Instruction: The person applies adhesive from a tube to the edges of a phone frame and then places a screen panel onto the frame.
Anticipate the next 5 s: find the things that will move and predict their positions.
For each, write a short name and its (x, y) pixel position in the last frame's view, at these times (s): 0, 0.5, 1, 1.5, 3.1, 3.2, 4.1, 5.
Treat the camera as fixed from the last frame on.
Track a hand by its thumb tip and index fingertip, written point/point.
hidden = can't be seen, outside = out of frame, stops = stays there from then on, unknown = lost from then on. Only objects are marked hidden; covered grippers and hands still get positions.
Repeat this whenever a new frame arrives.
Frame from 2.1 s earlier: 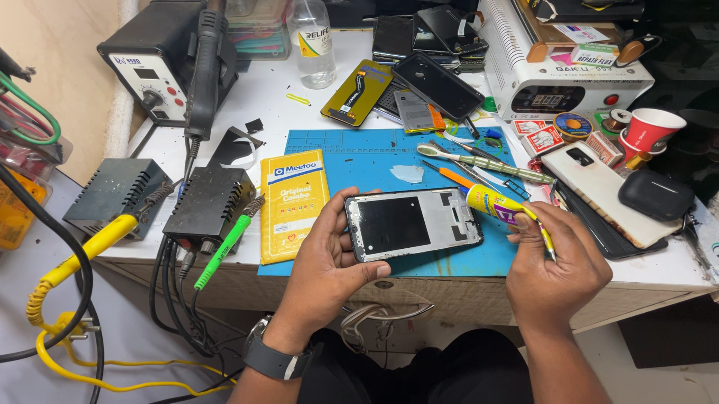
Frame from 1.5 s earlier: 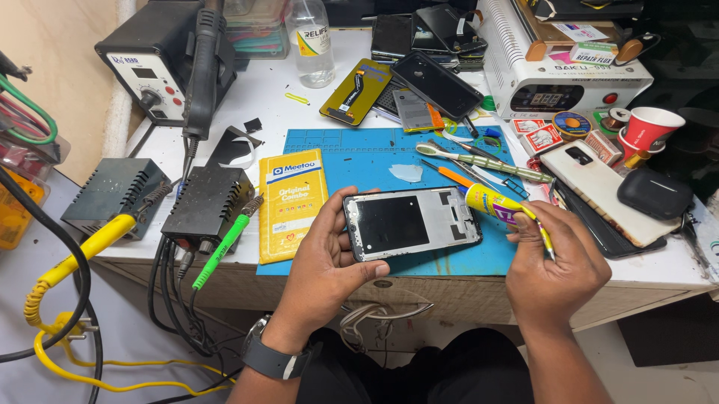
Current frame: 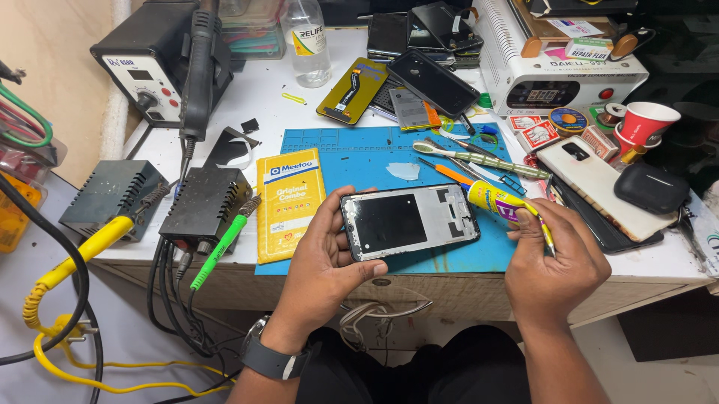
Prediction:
black and silver phone frame: (409, 222) (409, 222) (409, 222) (408, 221) (407, 220) (407, 222) (383, 218) (408, 271)
yellow T7000 adhesive tube: (508, 206) (509, 207) (511, 208) (512, 210) hidden hidden (518, 230) (521, 247)
left hand: (387, 269)/(353, 188) (388, 268)/(353, 186) (387, 269)/(352, 186) (385, 267)/(351, 186) (385, 268)/(352, 186) (383, 268)/(349, 186) (361, 274)/(315, 193) (352, 337)/(333, 212)

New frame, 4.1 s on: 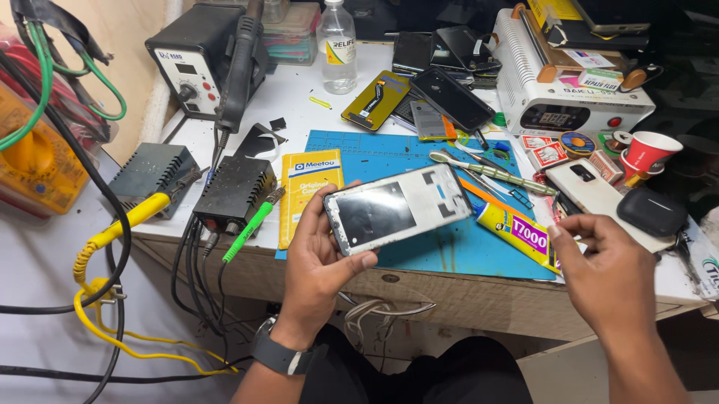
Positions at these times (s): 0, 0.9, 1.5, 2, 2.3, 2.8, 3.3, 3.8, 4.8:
black and silver phone frame: (398, 210) (418, 257) (432, 243) (431, 248) (433, 259) (415, 261) (403, 249) (404, 250) (410, 259)
left hand: (375, 258)/(337, 184) (365, 307)/(356, 198) (394, 270)/(395, 180) (402, 271)/(415, 199) (396, 270)/(423, 206) (350, 250)/(410, 191) (356, 251)/(398, 192) (355, 251)/(400, 191) (352, 251)/(406, 194)
right hand: (553, 230)/(566, 222) (491, 311)/(541, 203) (493, 319)/(553, 233) (483, 331)/(548, 248) (467, 345)/(548, 279) (452, 360)/(532, 300) (460, 358)/(518, 302) (462, 356)/(513, 303) (464, 358)/(507, 307)

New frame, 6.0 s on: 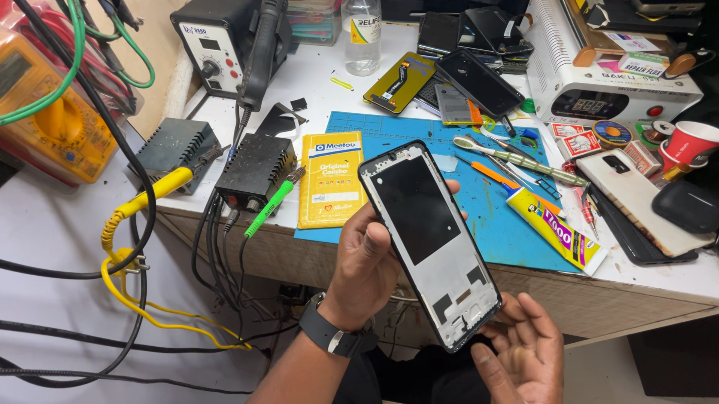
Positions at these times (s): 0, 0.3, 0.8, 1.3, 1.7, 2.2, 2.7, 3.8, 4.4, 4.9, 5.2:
black and silver phone frame: (430, 245) (431, 248) (427, 254) (427, 263) (426, 265) (415, 256) (406, 267) (405, 272) (411, 273) (409, 277) (422, 286)
yellow T7000 adhesive tube: (553, 227) (553, 227) (553, 227) (553, 227) (553, 227) (553, 227) (553, 227) (542, 226) (564, 236) (550, 230) (663, 233)
left hand: (372, 233)/(429, 178) (375, 237)/(432, 180) (363, 212)/(441, 184) (362, 215)/(453, 201) (362, 209)/(454, 201) (353, 199)/(437, 182) (350, 210)/(431, 199) (362, 219)/(435, 214) (366, 222)/(439, 220) (365, 224)/(439, 221) (380, 229)/(452, 228)
right hand: (480, 346)/(524, 297) (480, 347)/(524, 298) (479, 347)/(522, 298) (482, 346)/(523, 298) (481, 347)/(521, 299) (482, 345)/(521, 298) (540, 300)/(557, 266) (538, 251)/(541, 185) (581, 250)/(588, 236) (561, 228)/(556, 218) (688, 263)/(667, 241)

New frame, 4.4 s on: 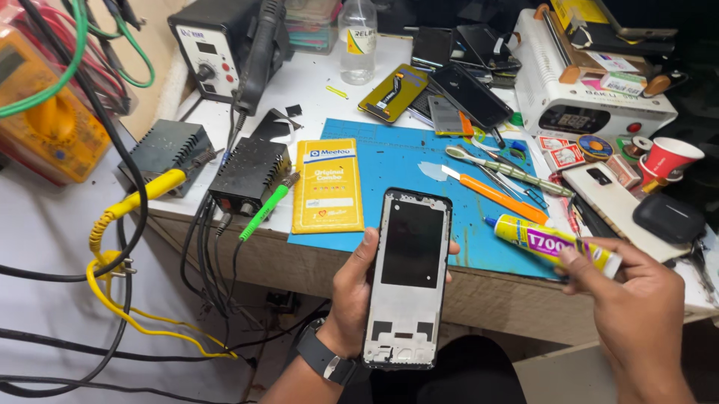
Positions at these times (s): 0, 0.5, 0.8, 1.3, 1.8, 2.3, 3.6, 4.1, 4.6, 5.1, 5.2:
black and silver phone frame: (408, 278) (406, 282) (417, 291) (446, 324) (454, 332) (461, 336) (466, 342) (467, 342) stops
yellow T7000 adhesive tube: (553, 245) (541, 239) (646, 244) (600, 301) (574, 309) (577, 286) stops
left hand: (365, 227)/(435, 226) (364, 229)/(435, 228) (378, 235)/(448, 235) (409, 256)/(474, 251) (411, 259)/(473, 245) (419, 265)/(485, 275) (423, 272)/(493, 286) (424, 275)/(494, 291) (427, 280)/(495, 279) stops
right hand: (568, 258)/(575, 246) (550, 237)/(545, 227) (667, 273)/(647, 251) (605, 293)/(586, 272) (572, 290)/(563, 276) (575, 268)/(569, 265) (570, 274)/(568, 266) (575, 278)/(571, 269) (579, 278)/(578, 278) (578, 281)/(572, 268) (578, 282)/(570, 267)

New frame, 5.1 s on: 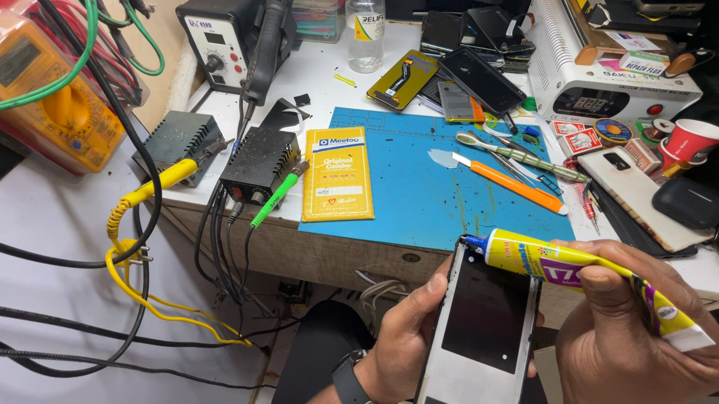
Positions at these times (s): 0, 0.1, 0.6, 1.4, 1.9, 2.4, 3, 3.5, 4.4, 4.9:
black and silver phone frame: (480, 336) (480, 336) (485, 336) (490, 336) (482, 334) (467, 325) (480, 336) (479, 337) (387, 295) (397, 294)
yellow T7000 adhesive tube: (589, 275) (588, 275) (589, 277) (588, 278) (618, 273) (608, 277) (594, 281) (586, 284) (712, 226) (565, 221)
left hand: (437, 272)/(506, 266) (438, 273)/(506, 267) (439, 274)/(502, 264) (440, 281)/(501, 243) (433, 279)/(483, 235) (418, 271)/(469, 228) (436, 283)/(487, 240) (437, 285)/(485, 241) (326, 242)/(375, 196) (333, 240)/(380, 193)
right hand: (591, 270)/(585, 257) (591, 271)/(583, 256) (585, 273)/(578, 258) (593, 276)/(575, 257) (621, 282)/(610, 267) unknown

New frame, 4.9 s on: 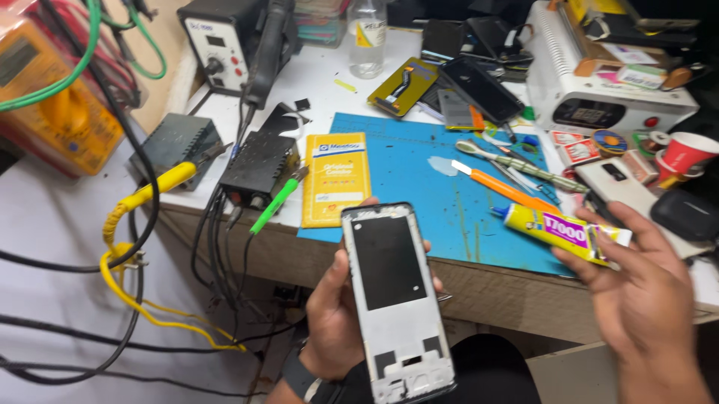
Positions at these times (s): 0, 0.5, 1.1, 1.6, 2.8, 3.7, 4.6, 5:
black and silver phone frame: (397, 304) (415, 255) (429, 218) (431, 217) (409, 234) (417, 235) stops
yellow T7000 adhesive tube: (562, 232) (559, 235) (559, 235) (559, 235) (552, 233) (618, 288) (642, 338) (626, 346)
left hand: (334, 248)/(381, 201) (356, 206)/(402, 163) (369, 170)/(446, 170) (369, 168)/(445, 165) (353, 190)/(427, 177) (362, 191)/(433, 183) (368, 195)/(432, 184) (369, 195)/(433, 187)
right hand: (610, 235)/(607, 208) (672, 255)/(675, 229) (679, 275)/(665, 247) (700, 314)/(658, 273) (573, 268)/(595, 221) (689, 323)/(633, 292) (655, 326)/(623, 319) (657, 321)/(622, 310)

